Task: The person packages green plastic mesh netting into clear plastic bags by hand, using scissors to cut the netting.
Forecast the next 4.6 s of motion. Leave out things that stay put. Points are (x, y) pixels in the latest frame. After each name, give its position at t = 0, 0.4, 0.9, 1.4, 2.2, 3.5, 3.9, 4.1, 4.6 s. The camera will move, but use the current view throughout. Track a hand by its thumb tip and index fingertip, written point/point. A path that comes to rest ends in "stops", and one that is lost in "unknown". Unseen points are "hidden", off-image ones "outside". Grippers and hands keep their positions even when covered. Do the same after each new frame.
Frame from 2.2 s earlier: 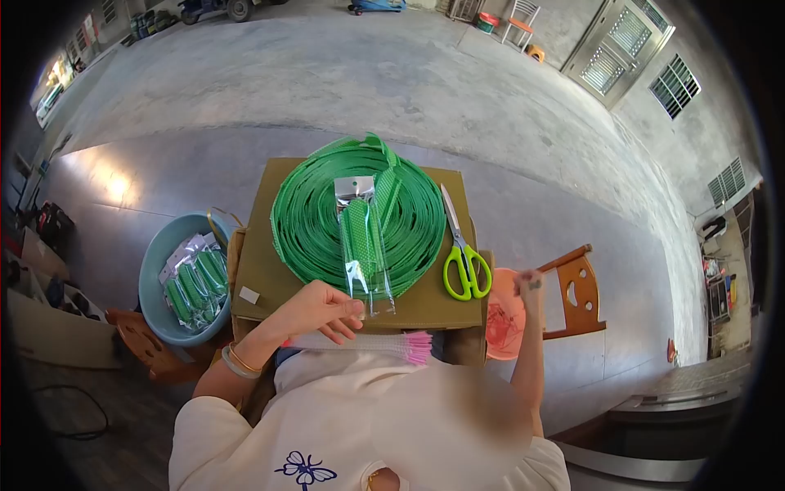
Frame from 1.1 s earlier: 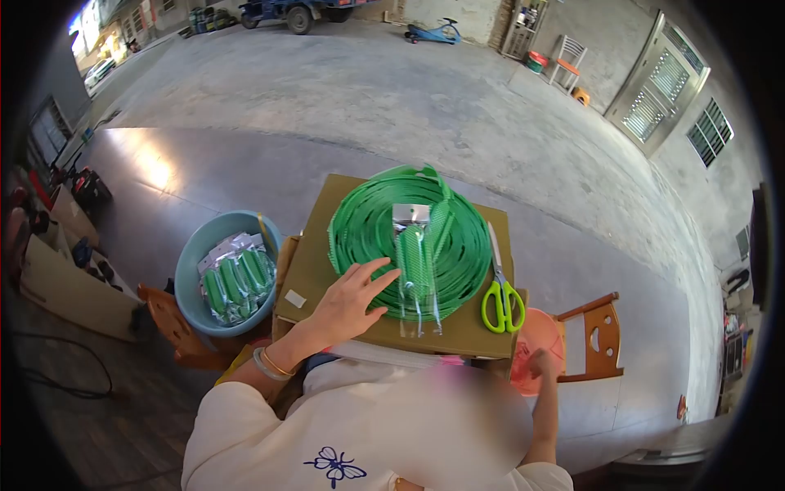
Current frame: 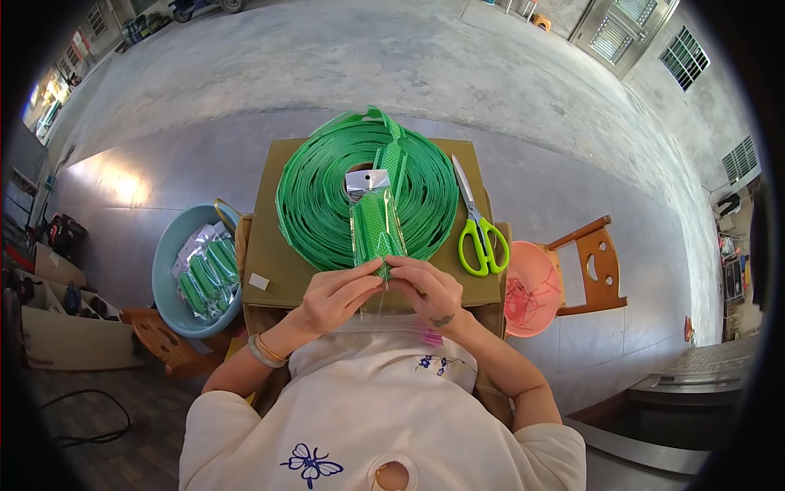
clear bag packed with green netting: (374, 225) (377, 228) (373, 229) (369, 229) (360, 207) (198, 276) hidden hidden hidden
strip of green mesh netting: (394, 156) (394, 156) (394, 156) (394, 156) hidden (385, 154) (175, 196) (234, 233) (244, 271)
left hand: (374, 287)/(374, 276) (368, 288)/(359, 277) (361, 284)/(356, 290) (362, 284)/(357, 290) (345, 269)/(349, 274) (381, 133)/(355, 99) (143, 176)/(114, 159) (206, 228)/(178, 193) (258, 273)/(257, 268)
right hand: (394, 282)/(396, 271) (398, 284)/(404, 284) (393, 281)/(400, 286) (397, 277)/(398, 268) (395, 265)/(411, 264) (455, 229)/(458, 223) (485, 224)/(486, 218) (492, 220)/(493, 215) (497, 223)/(499, 219)

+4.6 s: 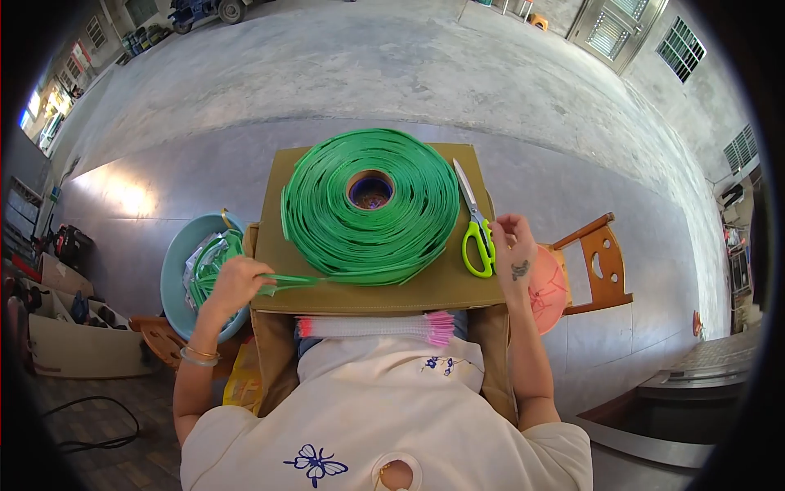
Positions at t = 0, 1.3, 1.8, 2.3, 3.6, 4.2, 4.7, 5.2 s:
green-handled scissors: (475, 225) (477, 223) (512, 217) (468, 273) (464, 256) (479, 229) (489, 234) (489, 234)
strip of green mesh netting: (251, 277) (254, 293) (258, 299) (316, 261) (326, 276) (336, 186) (422, 181) (373, 220)
left hand: (265, 279)/(264, 275) (321, 314)/(315, 288) (424, 294)/(407, 287) (377, 178)/(377, 188) (396, 210)/(394, 219) (403, 136)/(402, 146) (431, 177)/(431, 161) (418, 191)/(428, 171)
right hand: (498, 224)/(500, 220) (472, 249)/(494, 240) (508, 229)/(503, 236) (507, 300)/(464, 307) (464, 273)/(467, 288) (482, 246)/(494, 229) (511, 126)/(498, 125) (430, 173)/(422, 178)

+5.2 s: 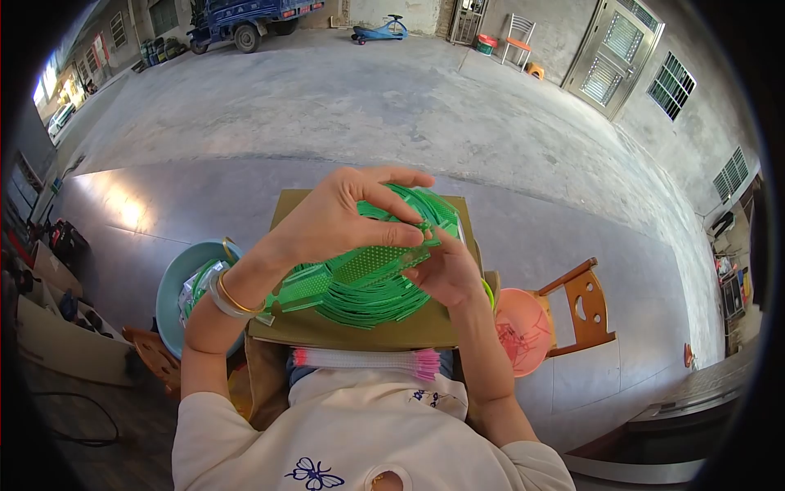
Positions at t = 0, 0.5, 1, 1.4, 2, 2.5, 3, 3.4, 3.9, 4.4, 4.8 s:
strip of green mesh netting: (374, 261) (383, 248) (440, 227) (405, 212) (400, 205) (427, 229) (409, 233) (407, 225) (423, 248) (417, 265) (399, 266)
left hand: (414, 239)/(423, 223) (424, 221)/(425, 212) (332, 277)/(344, 272) (359, 217)/(362, 217) (404, 165)/(410, 165) (341, 281)/(349, 274) (449, 201)/(455, 192) (425, 172)/(424, 171) (341, 302)/(353, 298) (398, 293)/(408, 285) (402, 211)/(406, 205)
right hand: (424, 224)/(417, 228) (406, 249)/(382, 204) (546, 183)/(537, 166) (463, 174)/(442, 164) (416, 169)/(394, 171) (512, 182)/(504, 175) (447, 192)/(394, 186) (410, 196)/(389, 198) (510, 194)/(506, 185) (416, 219)/(402, 217) (420, 224)/(372, 245)

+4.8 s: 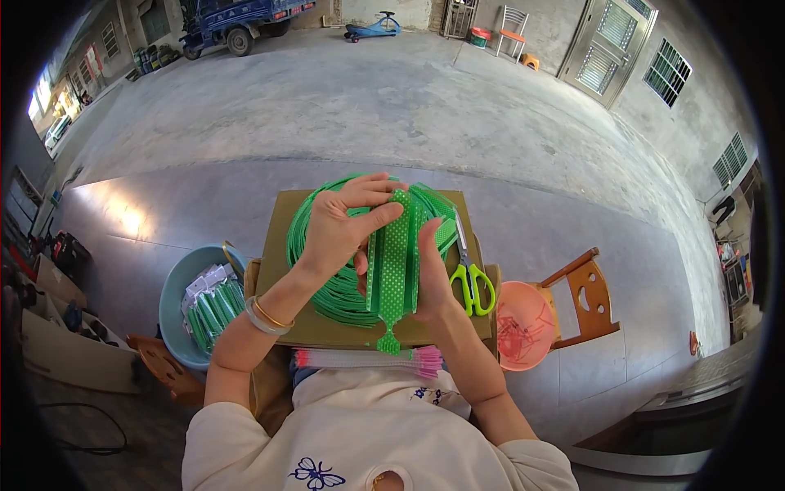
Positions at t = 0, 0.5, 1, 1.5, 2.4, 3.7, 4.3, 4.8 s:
strip of green mesh netting: (394, 264) (396, 272) (385, 279) (372, 279) (375, 297) (404, 258) (411, 247) (418, 243)
left hand: (395, 208)/(398, 202) (381, 224)/(397, 215) (378, 242)/(391, 221) (364, 238)/(374, 224) (366, 275)/(381, 244) (364, 292)/(390, 287) (376, 284)/(376, 285) (382, 277)/(382, 269)
right hand: (413, 221)/(366, 244) (384, 280)/(365, 290) (372, 262)/(352, 278) (361, 271)/(343, 277) (384, 270)/(372, 253) (417, 231)/(394, 228) stops

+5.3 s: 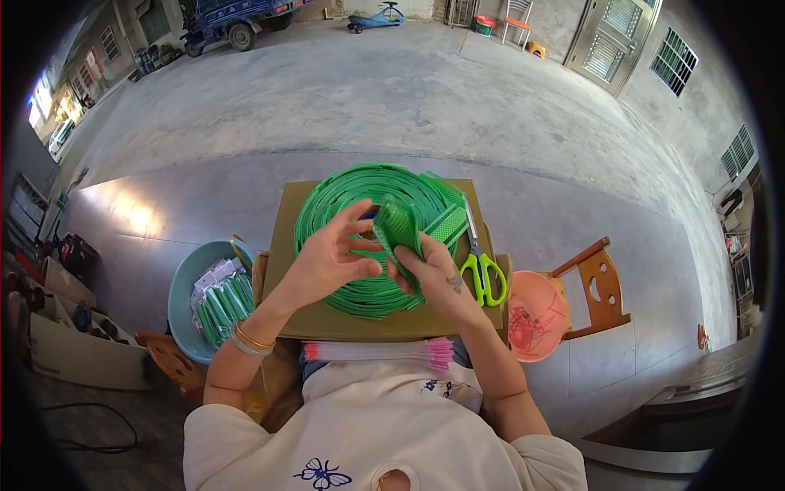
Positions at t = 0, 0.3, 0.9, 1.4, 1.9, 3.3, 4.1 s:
strip of green mesh netting: (400, 242) (380, 267) (447, 224) (443, 226) (452, 225) (412, 246) (381, 282)
clear plastic bag with white header: hidden hidden hidden hidden hidden (370, 229) (349, 225)
left hand: (382, 268)/(378, 215) (369, 243)/(367, 236) (362, 356)/(368, 349) (365, 350)/(360, 343) (370, 350)/(372, 343) (345, 249)/(352, 226) (357, 273)/(382, 247)
right hand: (398, 248)/(386, 249) (381, 275)/(377, 283) (444, 231)/(431, 246) (440, 234)/(427, 248) (451, 228)/(436, 244) (409, 246)/(395, 263) (379, 280)/(373, 294)

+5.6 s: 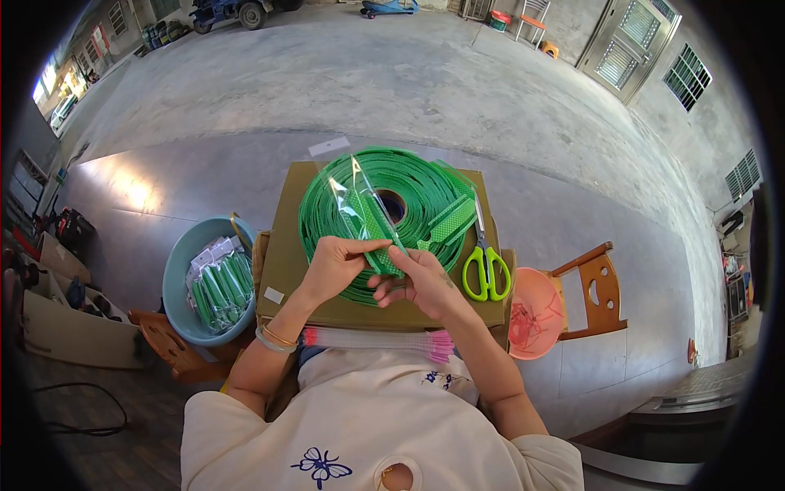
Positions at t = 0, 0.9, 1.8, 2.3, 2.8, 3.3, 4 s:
strip of green mesh netting: (372, 233) (355, 224) (386, 266) (401, 240) (386, 235) stops
clear plastic bag with white header: (355, 201) (345, 214) (386, 254) (403, 236) (386, 233) (392, 230) (390, 237)
left hand: (363, 256)/(385, 239) (381, 277)/(396, 229) (375, 253)/(347, 195) (399, 273)/(397, 255) (389, 271)/(393, 263) (395, 291)/(394, 254) (389, 288)/(374, 247)
right hand: (394, 248)/(378, 259) (366, 273)/(373, 233) (407, 216)/(404, 219) (423, 195)/(418, 207) (411, 259)/(418, 250) (401, 302)/(408, 294) (525, 253)/(528, 255)

